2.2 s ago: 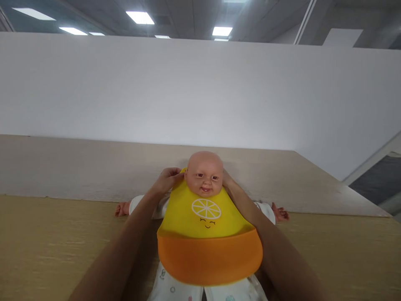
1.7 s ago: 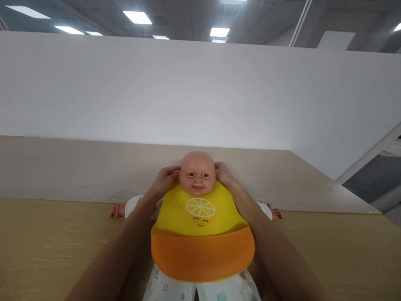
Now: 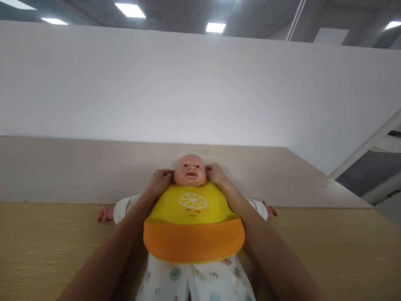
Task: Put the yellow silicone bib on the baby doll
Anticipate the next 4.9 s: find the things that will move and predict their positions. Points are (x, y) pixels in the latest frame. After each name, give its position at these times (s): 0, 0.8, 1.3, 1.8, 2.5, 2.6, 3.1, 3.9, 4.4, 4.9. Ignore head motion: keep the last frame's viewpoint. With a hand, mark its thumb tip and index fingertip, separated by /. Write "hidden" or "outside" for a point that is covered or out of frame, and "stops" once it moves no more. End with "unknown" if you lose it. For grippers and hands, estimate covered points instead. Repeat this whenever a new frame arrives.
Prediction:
yellow silicone bib with orange pocket: (193, 217) (205, 222) (192, 224) stops
left hand: (173, 176)/(180, 177) (202, 219)/(205, 200) outside outside unknown
right hand: (207, 176)/(202, 177) (209, 203)/(207, 197) outside unknown

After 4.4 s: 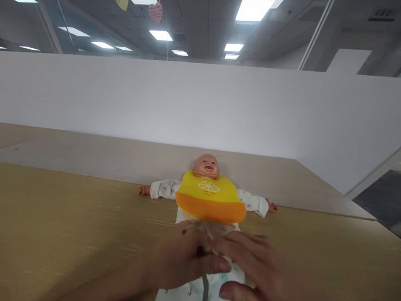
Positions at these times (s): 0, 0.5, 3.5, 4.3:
left hand: (227, 264)/(206, 272) (209, 277)/(197, 293) outside (190, 203)/(191, 207)
right hand: (221, 278)/(213, 247) (202, 290)/(218, 278) (211, 291)/(227, 296) (234, 218)/(240, 221)

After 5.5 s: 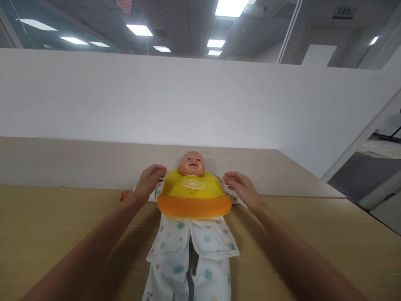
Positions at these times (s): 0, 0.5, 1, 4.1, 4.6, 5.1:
yellow silicone bib with orange pocket: (194, 194) (192, 199) (192, 224) outside outside outside
baby doll in white pajamas: (192, 206) (192, 206) (192, 231) outside outside outside
left hand: (165, 173)/(165, 172) (181, 164)/(184, 168) (175, 175)/(183, 174) outside outside/(174, 278) (160, 271)/(169, 248)
right hand: (225, 180)/(224, 178) (204, 168)/(202, 169) (214, 177)/(209, 176) unknown

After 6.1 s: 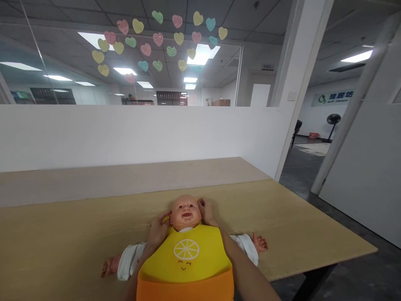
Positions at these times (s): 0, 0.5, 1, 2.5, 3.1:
yellow silicone bib with orange pocket: (185, 267) (185, 265) (184, 264) (189, 277) (270, 189)
left hand: (170, 220)/(174, 213) (170, 220)/(172, 213) (168, 217)/(167, 212) (161, 242)/(158, 215) (137, 264)/(140, 257)
right hand: (198, 202)/(198, 207) (197, 202)/(198, 207) (200, 198)/(201, 203) (197, 212)/(199, 211) (254, 147)/(257, 148)

